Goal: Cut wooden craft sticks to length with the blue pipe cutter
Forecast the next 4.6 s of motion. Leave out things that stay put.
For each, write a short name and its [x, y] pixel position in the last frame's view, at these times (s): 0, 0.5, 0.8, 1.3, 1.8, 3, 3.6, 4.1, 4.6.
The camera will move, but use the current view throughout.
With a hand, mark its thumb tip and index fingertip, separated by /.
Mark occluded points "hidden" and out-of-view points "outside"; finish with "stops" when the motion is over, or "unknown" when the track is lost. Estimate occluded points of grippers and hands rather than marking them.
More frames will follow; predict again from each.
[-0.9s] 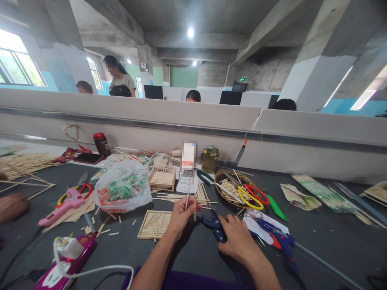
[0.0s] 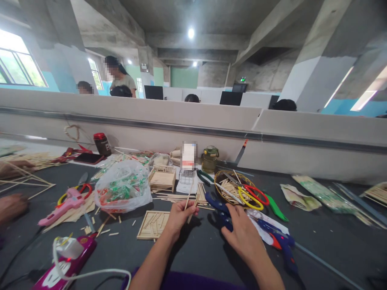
blue pipe cutter: [223, 213] [216, 214] [215, 215] [213, 217] [231, 211] [225, 211] [214, 216] stops
long wooden stick: [193, 210] [195, 218] [192, 218] [192, 215] [204, 207] [212, 211] hidden hidden hidden
short wooden stick: [187, 201] [191, 204] [189, 205] [188, 205] [194, 206] [201, 206] [192, 207] [188, 211] [188, 213]
left hand: [199, 207]/[198, 206] [200, 215]/[199, 219] [199, 217]/[197, 220] [199, 217]/[196, 220] [201, 212]/[204, 211] [210, 213]/[209, 223] [200, 207]/[197, 221] stops
right hand: [227, 225]/[224, 206] [222, 223]/[215, 204] [222, 224]/[214, 206] [220, 228]/[211, 210] [220, 207]/[221, 205] [219, 216]/[219, 207] [219, 231]/[210, 209] [217, 232]/[208, 210] [217, 235]/[208, 212]

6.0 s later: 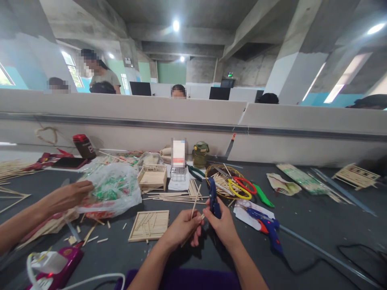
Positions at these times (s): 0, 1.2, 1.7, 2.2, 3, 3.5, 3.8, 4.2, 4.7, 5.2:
blue pipe cutter: [214, 202] [205, 208] [202, 211] [201, 211] [211, 204] [201, 211] [201, 211] [201, 212] [209, 206] [202, 209]
long wooden stick: [193, 211] [185, 233] stops
short wooden stick: [202, 217] [188, 202] [182, 206] [181, 206] [187, 202] [180, 203] [180, 204] [179, 206] [179, 202] [180, 203]
left hand: [206, 217]/[204, 225] [192, 200]/[192, 203] [193, 207]/[196, 207] [191, 208]/[195, 206] [191, 204]/[191, 204] [192, 209]/[192, 209] [191, 210]/[191, 212] [192, 211]/[191, 213] [189, 204]/[190, 203] [190, 205]/[191, 213]
right hand: [204, 209]/[207, 205] [211, 221]/[204, 205] [208, 224]/[200, 207] [206, 226]/[198, 209] [208, 214]/[206, 203] [205, 226]/[197, 208] [204, 227]/[198, 210] [204, 228]/[198, 216] [207, 217]/[204, 207] [205, 224]/[199, 208]

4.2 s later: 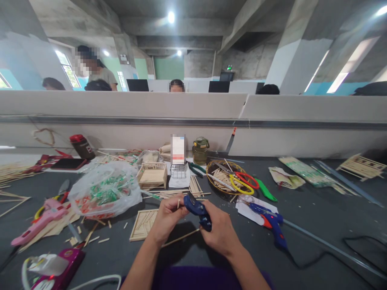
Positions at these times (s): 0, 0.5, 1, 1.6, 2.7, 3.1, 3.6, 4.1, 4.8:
blue pipe cutter: [201, 211] [209, 205] [202, 208] [201, 210] [209, 204] [215, 202] [204, 221] [205, 236] [205, 236]
long wooden stick: [181, 238] [181, 238] [181, 238] [181, 238] [181, 238] [198, 233] [164, 219] [179, 226] [181, 217]
short wooden stick: [178, 205] [179, 201] [180, 202] [180, 204] [188, 205] [200, 222] [166, 207] [188, 214] hidden
left hand: [192, 209]/[191, 212] [189, 202]/[191, 201] [190, 204]/[192, 211] [190, 205]/[185, 218] [197, 209]/[196, 212] [198, 232]/[197, 232] [170, 188]/[173, 192] [197, 205]/[197, 206] [206, 227]/[206, 225]
right hand: [205, 226]/[199, 214] [209, 215]/[205, 204] [206, 222]/[199, 206] [207, 225]/[198, 206] [211, 212]/[214, 204] [215, 206]/[219, 197] [204, 224]/[208, 211] [204, 208]/[201, 202] [197, 214]/[193, 216]

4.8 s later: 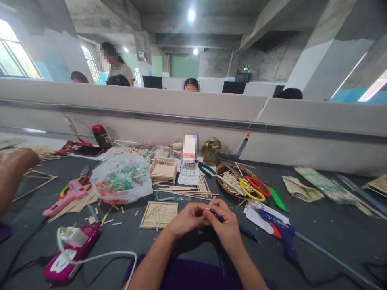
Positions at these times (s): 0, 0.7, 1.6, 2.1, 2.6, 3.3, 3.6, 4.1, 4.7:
long wooden stick: [209, 208] [208, 208] [211, 208] [216, 207] [233, 207] [234, 200] [220, 212] [214, 217] [204, 219]
short wooden stick: hidden hidden [204, 221] [208, 218] [214, 212] [212, 206] [211, 204] [212, 201] [206, 199]
short wooden stick: hidden hidden [204, 205] [186, 194] [203, 195] hidden hidden hidden hidden
left hand: [216, 225]/[215, 224] [207, 222]/[209, 225] [201, 217]/[203, 220] [181, 199]/[182, 197] [195, 194]/[196, 195] [217, 218]/[225, 208] [213, 221]/[217, 212] [212, 222]/[212, 202] [211, 217]/[210, 213]
right hand: [206, 211]/[203, 213] [207, 210]/[205, 217] [209, 207]/[206, 210] [215, 203]/[214, 205] [225, 199]/[222, 202] [214, 207]/[211, 210] [209, 212]/[205, 216] [210, 212]/[208, 219] [213, 213]/[214, 200]

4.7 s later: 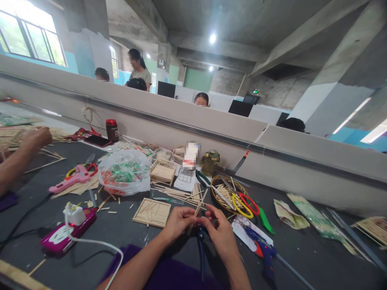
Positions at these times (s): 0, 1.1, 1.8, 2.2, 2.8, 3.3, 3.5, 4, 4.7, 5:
blue pipe cutter: [201, 236] [203, 227] [212, 225] [208, 225] [207, 227] [206, 227] [207, 228] [206, 228] [210, 224] [209, 222]
long wooden stick: [198, 209] [190, 206] [193, 208] [197, 217] [197, 220] [197, 221] [196, 222] [196, 222] [198, 216] [199, 212]
short wooden stick: [199, 204] [192, 197] [192, 210] hidden hidden hidden hidden hidden [193, 209] [191, 204]
left hand: [201, 220]/[200, 217] [194, 209]/[194, 207] [196, 217]/[197, 214] [194, 227]/[195, 230] [193, 230]/[193, 233] [194, 229]/[192, 235] [193, 230]/[192, 235] [193, 229]/[192, 235] [197, 217]/[194, 217] [197, 210]/[191, 213]
right hand: [204, 217]/[206, 207] [204, 240]/[212, 224] [213, 237]/[212, 216] [211, 238]/[208, 217] [211, 241]/[205, 220] [209, 242]/[204, 222] [209, 241]/[204, 225] [208, 241]/[202, 228] [206, 232]/[205, 228] [205, 229]/[206, 229]

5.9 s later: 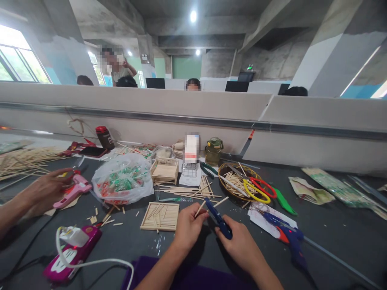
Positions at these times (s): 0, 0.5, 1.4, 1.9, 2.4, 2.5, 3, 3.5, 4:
left hand: [206, 214]/[206, 221] [208, 215]/[209, 223] [211, 213]/[205, 221] [211, 212]/[206, 222] [214, 217]/[211, 226] [213, 217]/[210, 225] [211, 218]/[208, 227] [214, 215]/[210, 224] [210, 214]/[206, 223]
right hand: [218, 228]/[218, 230] [220, 231]/[218, 231] [218, 230]/[218, 230] [219, 231]/[218, 230] [223, 235]/[222, 234] [223, 236]/[222, 234] [226, 240]/[220, 231] [224, 236]/[223, 234] [224, 233]/[221, 231]

